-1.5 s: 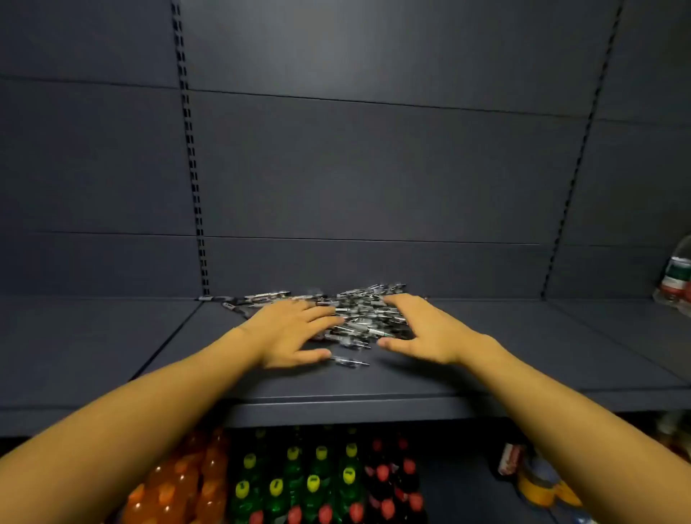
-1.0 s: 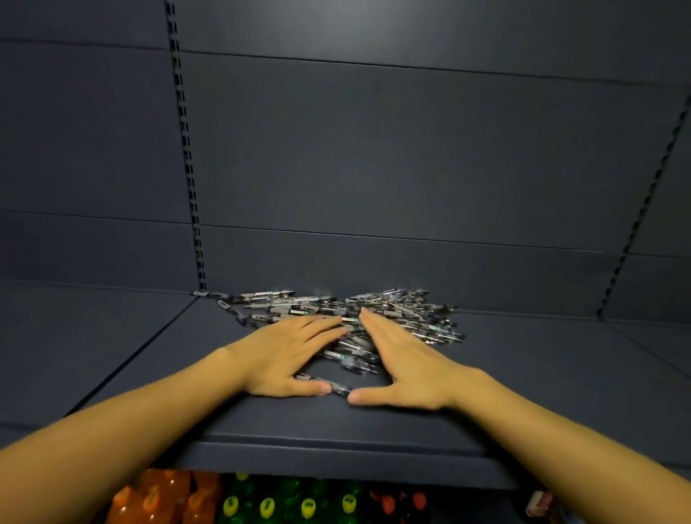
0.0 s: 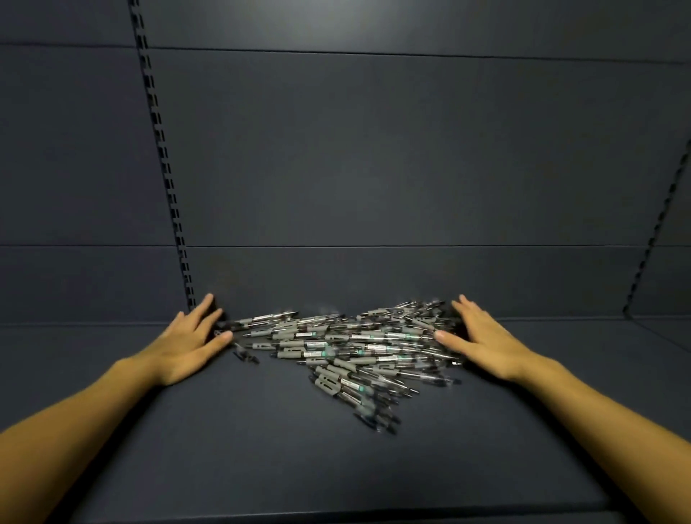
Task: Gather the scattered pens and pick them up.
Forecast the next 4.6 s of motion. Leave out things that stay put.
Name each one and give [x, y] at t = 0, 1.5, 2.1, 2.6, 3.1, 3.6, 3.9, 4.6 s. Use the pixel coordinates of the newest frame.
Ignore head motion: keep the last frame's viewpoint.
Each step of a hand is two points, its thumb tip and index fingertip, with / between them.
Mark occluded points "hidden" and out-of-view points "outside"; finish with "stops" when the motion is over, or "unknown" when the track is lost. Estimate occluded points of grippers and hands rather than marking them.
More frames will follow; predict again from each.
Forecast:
pile of grey gel pens: [356, 348] [371, 346] [379, 345] [376, 341] [391, 345] [410, 345] [420, 341] [367, 315]
handful of grey gel pens: hidden hidden hidden hidden [348, 360] [351, 354] [350, 346] [314, 313]
left hand: [230, 331]/[220, 308] [311, 310]/[289, 311] [357, 402]/[358, 326] [365, 389]/[360, 315] [354, 388]/[375, 327] [360, 377]/[372, 335] [366, 368]/[364, 346] [319, 318]/[323, 305]
right hand: [437, 334]/[451, 301] [411, 317]/[445, 309] [359, 426]/[383, 330] [382, 365]/[392, 306] [434, 319]/[443, 300] [456, 335]/[456, 309] [473, 342]/[468, 315] [462, 320]/[455, 301]

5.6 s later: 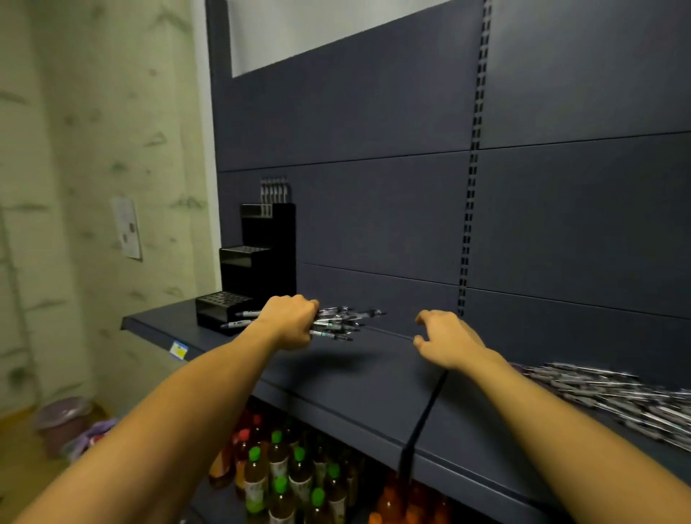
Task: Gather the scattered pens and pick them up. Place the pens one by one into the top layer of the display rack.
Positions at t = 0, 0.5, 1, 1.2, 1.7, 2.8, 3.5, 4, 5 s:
handful of grey gel pens: [308, 322] [225, 313] [202, 289] [190, 275] [181, 258] [223, 233] [227, 234] stops
grey gel pen: hidden hidden hidden hidden hidden [228, 225] [238, 203] [258, 177] [259, 194]
left hand: [307, 327]/[309, 314] [226, 319]/[225, 308] [194, 292]/[197, 285] [188, 280]/[189, 273] [184, 264]/[187, 257] [216, 240]/[222, 232] [222, 243]/[225, 237] [228, 241]/[229, 236] [227, 244]/[224, 238]
right hand: [415, 335]/[419, 317] [332, 317]/[342, 305] [290, 293]/[299, 285] [284, 282]/[293, 277] [280, 262]/[290, 254] [227, 218]/[241, 214] [248, 197]/[245, 194] [257, 165]/[257, 162] [256, 184]/[262, 187]

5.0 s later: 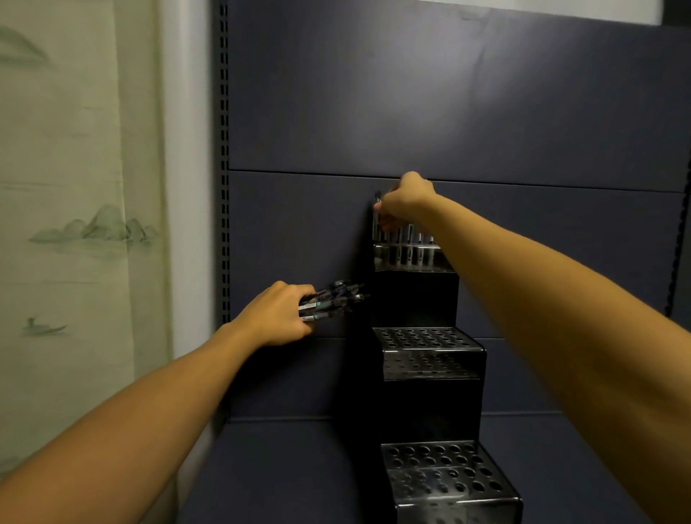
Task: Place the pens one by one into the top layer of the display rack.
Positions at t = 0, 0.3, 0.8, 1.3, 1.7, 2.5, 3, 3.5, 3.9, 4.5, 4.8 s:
handful of grey gel pens: [313, 306] [314, 303] [315, 287] [336, 293] [331, 287] [320, 266] [334, 276] [331, 274] [336, 274] stops
grey gel pen: hidden hidden hidden [344, 281] [362, 253] [440, 184] [404, 193] [395, 195] [396, 194] [389, 222] [390, 223]
left hand: [306, 327]/[310, 316] [306, 325]/[309, 317] [314, 308]/[317, 299] [338, 308]/[338, 297] [331, 304]/[330, 296] [338, 271]/[330, 276] [355, 281]/[346, 288] [353, 279]/[344, 285] [357, 277]/[348, 284] stops
right hand: [376, 205]/[384, 210] [381, 209]/[388, 212] [357, 233]/[370, 239] [353, 267]/[362, 268] [382, 226]/[396, 240] [443, 161]/[440, 166] [408, 175]/[406, 179] [398, 175]/[397, 178] [398, 175]/[397, 176] [392, 213]/[396, 207] [387, 210]/[398, 207]

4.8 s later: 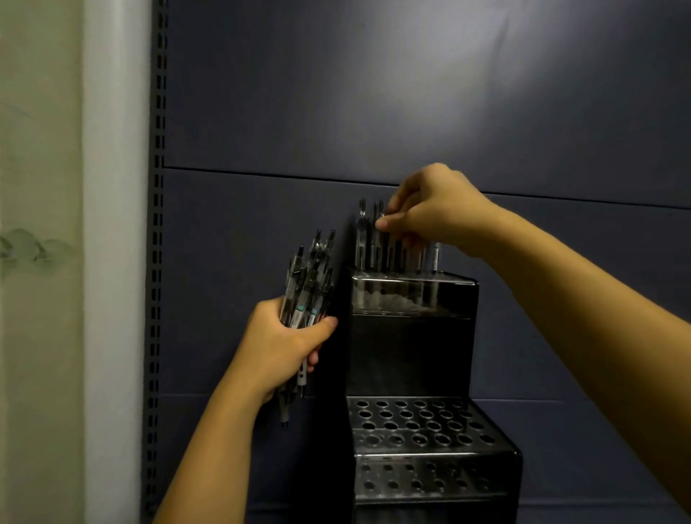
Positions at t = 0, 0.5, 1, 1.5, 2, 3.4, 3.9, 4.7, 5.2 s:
grey gel pen: hidden [316, 273] [367, 191] [411, 204] [398, 226] [392, 247] stops
grey gel pen: hidden hidden hidden hidden hidden [335, 225] [424, 200] [406, 240] [409, 240]
right hand: [375, 226]/[390, 223] [309, 243]/[337, 261] [385, 154]/[383, 165] [419, 178]/[418, 170] [402, 198]/[401, 194] [355, 206]/[345, 205] [426, 173]/[424, 173] [412, 215]/[409, 218] [408, 220]/[421, 234]

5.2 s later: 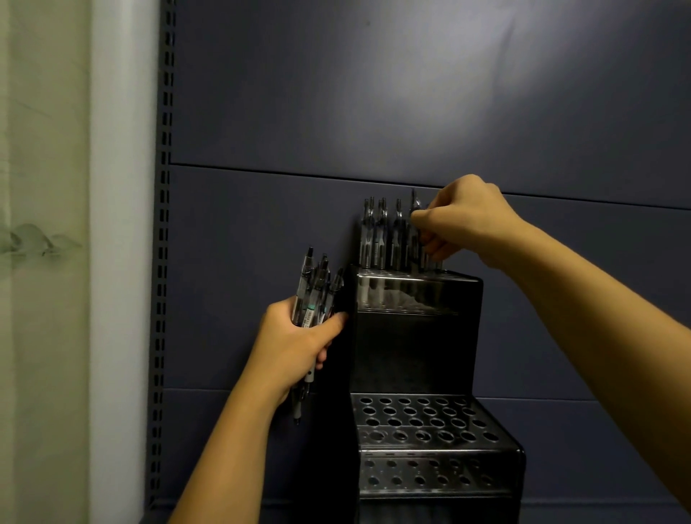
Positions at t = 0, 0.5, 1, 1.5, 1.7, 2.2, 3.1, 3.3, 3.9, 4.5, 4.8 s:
grey gel pen: hidden hidden [306, 293] [309, 289] [322, 229] [445, 176] [442, 209] [436, 224] [428, 243] hidden hidden
right hand: [412, 218]/[425, 232] [403, 226]/[429, 239] [317, 254]/[318, 259] [316, 255]/[324, 257] [347, 178]/[353, 188] [453, 123]/[454, 146] [436, 162]/[445, 180] [426, 181]/[438, 198] [417, 213]/[435, 228] [336, 252]/[345, 243] [307, 274]/[310, 260]

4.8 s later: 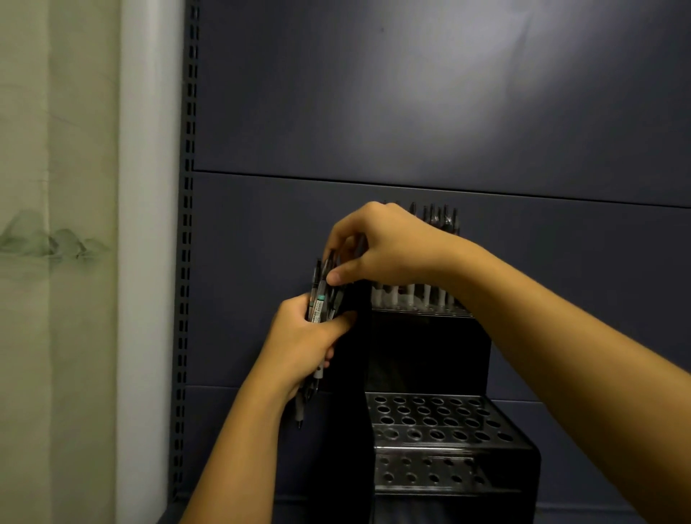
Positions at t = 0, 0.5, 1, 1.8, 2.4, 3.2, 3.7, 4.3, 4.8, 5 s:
handful of grey gel pens: [321, 314] [324, 318] [320, 318] [321, 319] [323, 318] [340, 315] [364, 327] [367, 329] [370, 327] [349, 317]
grey gel pen: [322, 299] [326, 289] [421, 172] [469, 213] [459, 247] stops
grey gel pen: hidden hidden hidden hidden hidden [353, 319] [382, 338] [389, 339] [391, 336] [411, 317]
left hand: [353, 312]/[341, 318] [359, 315]/[347, 320] [350, 312]/[338, 321] [347, 314]/[333, 322] [351, 314]/[338, 322] [367, 333]/[353, 330] [391, 355]/[383, 342] [401, 359]/[389, 337] [401, 359]/[386, 338] [390, 352]/[372, 329]
right hand: [325, 276]/[327, 262] [333, 252]/[336, 249] [420, 133]/[441, 136] [461, 177]/[476, 193] [447, 224]/[468, 240] [407, 302]/[408, 282] [407, 348]/[409, 325] [408, 339]/[414, 324] [414, 334]/[414, 321] [439, 315]/[438, 308]

